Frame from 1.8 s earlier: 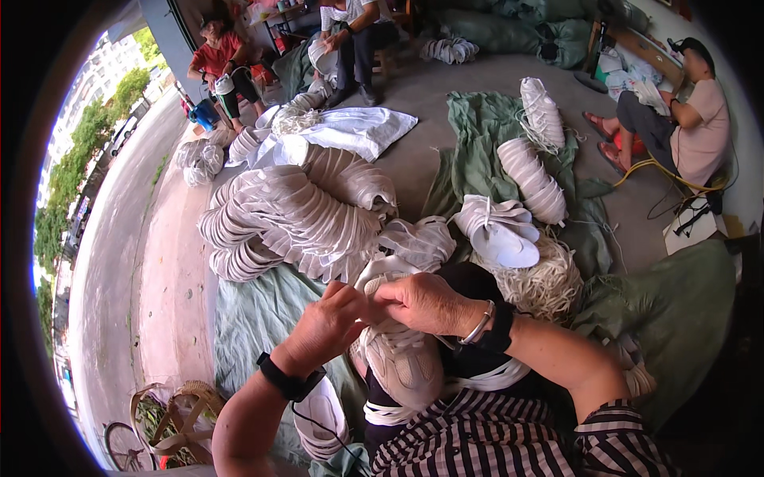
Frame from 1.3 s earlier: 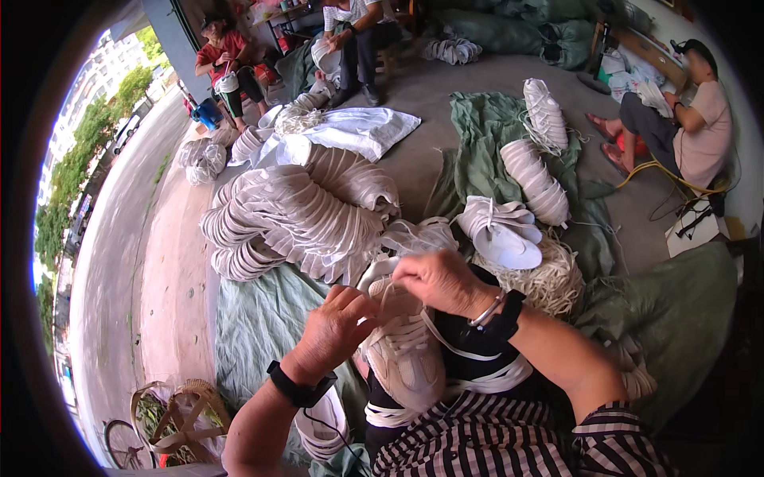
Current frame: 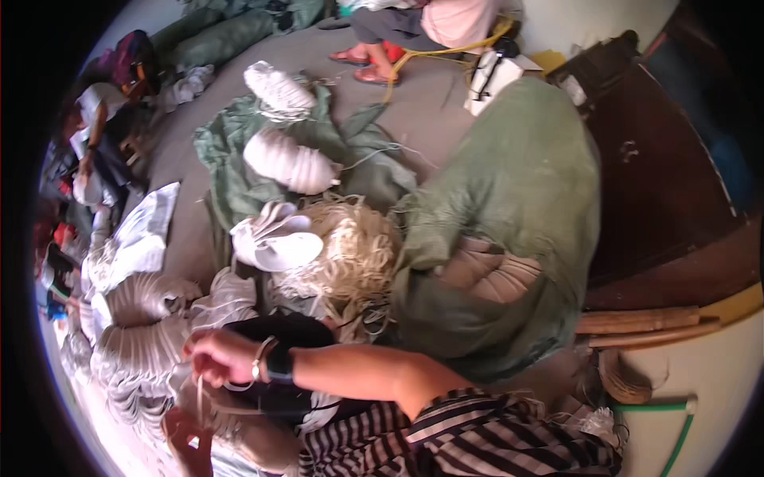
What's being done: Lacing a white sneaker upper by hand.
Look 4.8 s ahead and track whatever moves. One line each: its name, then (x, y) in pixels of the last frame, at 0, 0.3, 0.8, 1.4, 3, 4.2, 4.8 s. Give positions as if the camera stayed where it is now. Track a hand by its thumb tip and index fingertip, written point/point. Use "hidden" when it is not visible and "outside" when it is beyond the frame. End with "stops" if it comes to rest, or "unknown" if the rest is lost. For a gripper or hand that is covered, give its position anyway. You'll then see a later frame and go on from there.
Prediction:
white sneaker upper: (248, 435) (249, 428) (241, 422) (233, 416) (234, 418) (234, 425) (221, 429)
flat white shoelace: (201, 394) (257, 356) (226, 346) (207, 394) (228, 412) (230, 422) (196, 401)
left hand: (209, 434)/(199, 434) (220, 430)/(210, 432) (229, 399)/(222, 383) (154, 446)/(172, 460) (212, 430)/(223, 433) (211, 432)/(201, 422) (172, 412)/(188, 414)
right hand: (189, 348)/(189, 354) (328, 202)/(331, 206) outside (388, 117)/(370, 117) (227, 377)/(226, 373) (236, 386)/(232, 380) (156, 316)/(157, 318)

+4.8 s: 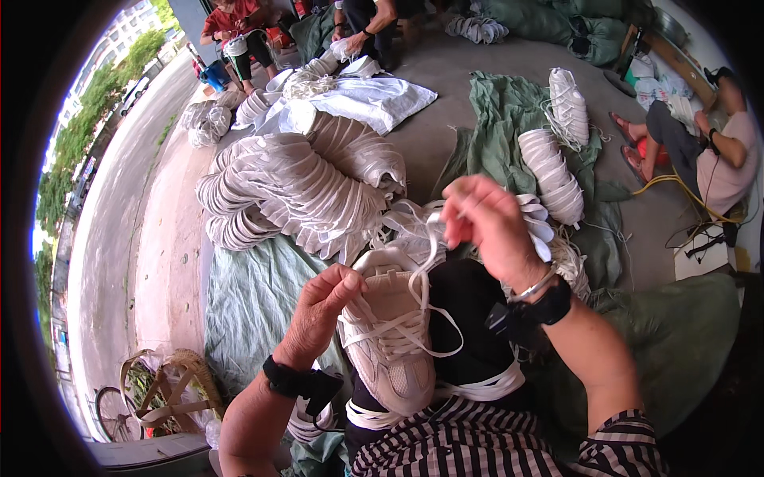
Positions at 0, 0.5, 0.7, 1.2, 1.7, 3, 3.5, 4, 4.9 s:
white sneaker upper: (388, 334) (381, 350) (385, 340) (393, 339) (396, 334) stops
flat white shoelace: (412, 298) (386, 340) (394, 293) (426, 301) (458, 340) (375, 307) (386, 316) (399, 315) (402, 314)
left hand: (354, 277)/(364, 291) (361, 288)/(372, 299) (356, 277)/(368, 272) (381, 315)/(378, 296) (372, 291)/(376, 283) (190, 291)/(191, 277) (330, 303)/(336, 297) (360, 316)/(361, 319) (361, 311)/(357, 312)
right hand: (464, 200)/(455, 201) (372, 304)/(377, 301) (441, 202)/(442, 214) (568, 155)/(509, 157) (568, 364)/(530, 361) (439, 298)/(441, 295) (436, 300)/(434, 297) (442, 291)/(430, 287) (425, 252)/(427, 249)

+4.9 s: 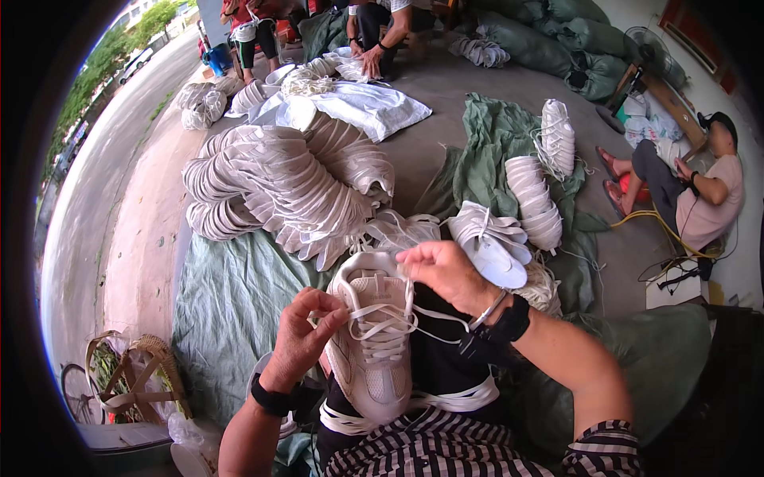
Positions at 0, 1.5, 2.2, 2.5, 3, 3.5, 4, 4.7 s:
white sneaker upper: (371, 337) (370, 339) (372, 339) (371, 337) (375, 339) (373, 337) (364, 340) (301, 368)
flat white shoelace: (384, 320) (380, 322) (387, 317) (388, 330) (392, 320) (391, 322) (376, 329) (262, 399)
left hand: (345, 314)/(339, 314) (336, 317)/(337, 319) (357, 313)/(347, 321) (360, 349)/(351, 358) (361, 321)/(355, 317) (349, 335)/(342, 327) (350, 330)/(333, 338) (236, 362)/(251, 372)
right hand: (412, 261)/(413, 259) (435, 311)/(428, 315) (412, 318)/(414, 329) (421, 349)/(423, 358) (420, 310)/(419, 297) (428, 322)/(421, 313) (401, 319)/(404, 329) (359, 336)/(353, 344)

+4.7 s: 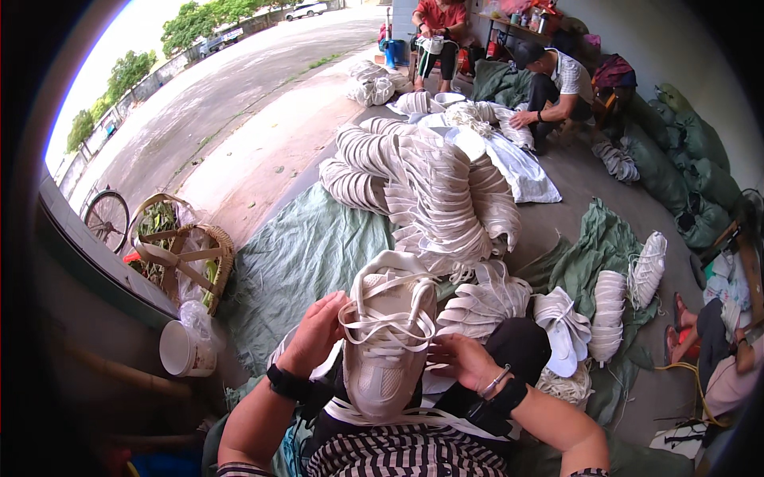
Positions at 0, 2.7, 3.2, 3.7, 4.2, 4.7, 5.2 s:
white sneaker upper: (386, 334) (403, 336) (401, 335) (410, 332) (416, 333) (405, 335) (338, 308)
flat white shoelace: (388, 324) (388, 324) (388, 324) (388, 324) (388, 324) (388, 324) (414, 261)
left hand: (342, 294)/(349, 310) (372, 303)/(379, 316) (374, 304)/(379, 315) (375, 303)/(383, 314) (378, 304)/(387, 317) (412, 270)/(410, 272) (371, 255)/(392, 259)

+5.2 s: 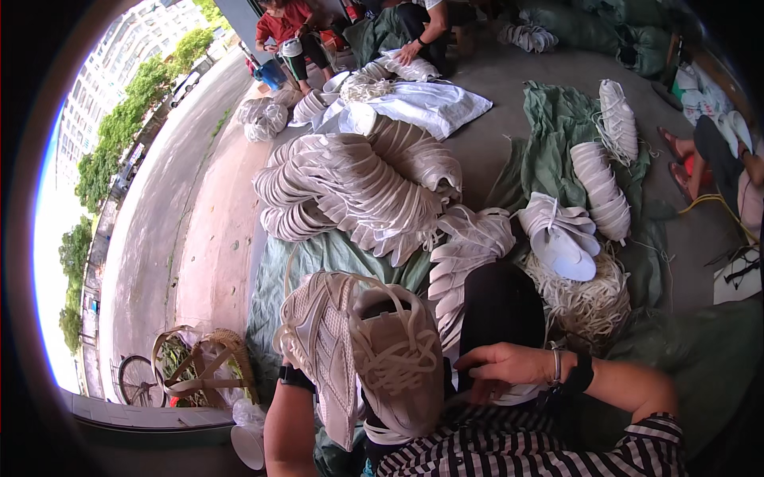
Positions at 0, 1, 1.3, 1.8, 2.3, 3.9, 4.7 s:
white sneaker upper: (325, 352) (309, 386) (312, 336) (361, 367) (346, 361) (339, 361) (339, 361)
flat white shoelace: (346, 284) (267, 471) hidden hidden hidden hidden hidden
white sneaker upper: (562, 248) (562, 248) (562, 248) (562, 248) (565, 246) (537, 298) (660, 202)
left hand: (318, 294)/(340, 283) (229, 360)/(275, 337) (348, 382)/(340, 371) (369, 401)/(364, 403) (361, 400)/(350, 376) (393, 388)/(364, 351) (411, 365)/(391, 315)
right hand: (470, 370)/(458, 374) (316, 386)/(263, 311) (396, 320)/(381, 290) (504, 295)/(501, 278) (555, 285)/(556, 289) (558, 304)/(568, 297) (669, 227)/(665, 214)

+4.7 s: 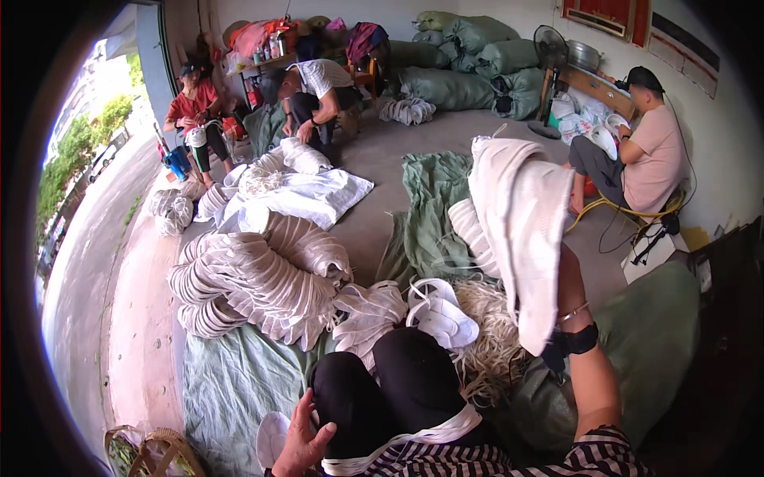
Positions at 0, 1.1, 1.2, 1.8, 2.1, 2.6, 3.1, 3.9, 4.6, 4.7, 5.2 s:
white sneaker upper: (522, 233) (331, 399) (334, 399) (350, 395) (349, 389) (340, 387) (340, 387) (340, 387) (340, 387) (340, 387) (346, 383)
bundle of white shoelaces: (418, 438) (418, 438) (418, 438) (418, 438) (418, 438) (400, 465) (388, 458) (431, 430) (415, 441) stops
flat white shoelace: hidden hidden hidden hidden hidden hidden (383, 452) (427, 423) (382, 409) (389, 419) (367, 395)
left hand: (336, 426)/(308, 388) (322, 391)/(306, 369) (329, 395)/(306, 370) (359, 400)/(304, 370) (357, 445)/(322, 412) outside (344, 438)/(346, 426) (413, 436)/(411, 434) (385, 415)/(379, 411) (373, 428)/(371, 426) (348, 399)/(346, 396)
right hand: (533, 249)/(528, 241) (329, 362)/(325, 330) (327, 362)/(327, 329) (361, 369)/(357, 337) (398, 409)/(385, 378) (454, 445)/(446, 438) (440, 433)/(432, 430) (438, 409)/(446, 408) (377, 415)/(364, 404) (407, 413)/(400, 410) (379, 393)/(376, 398)

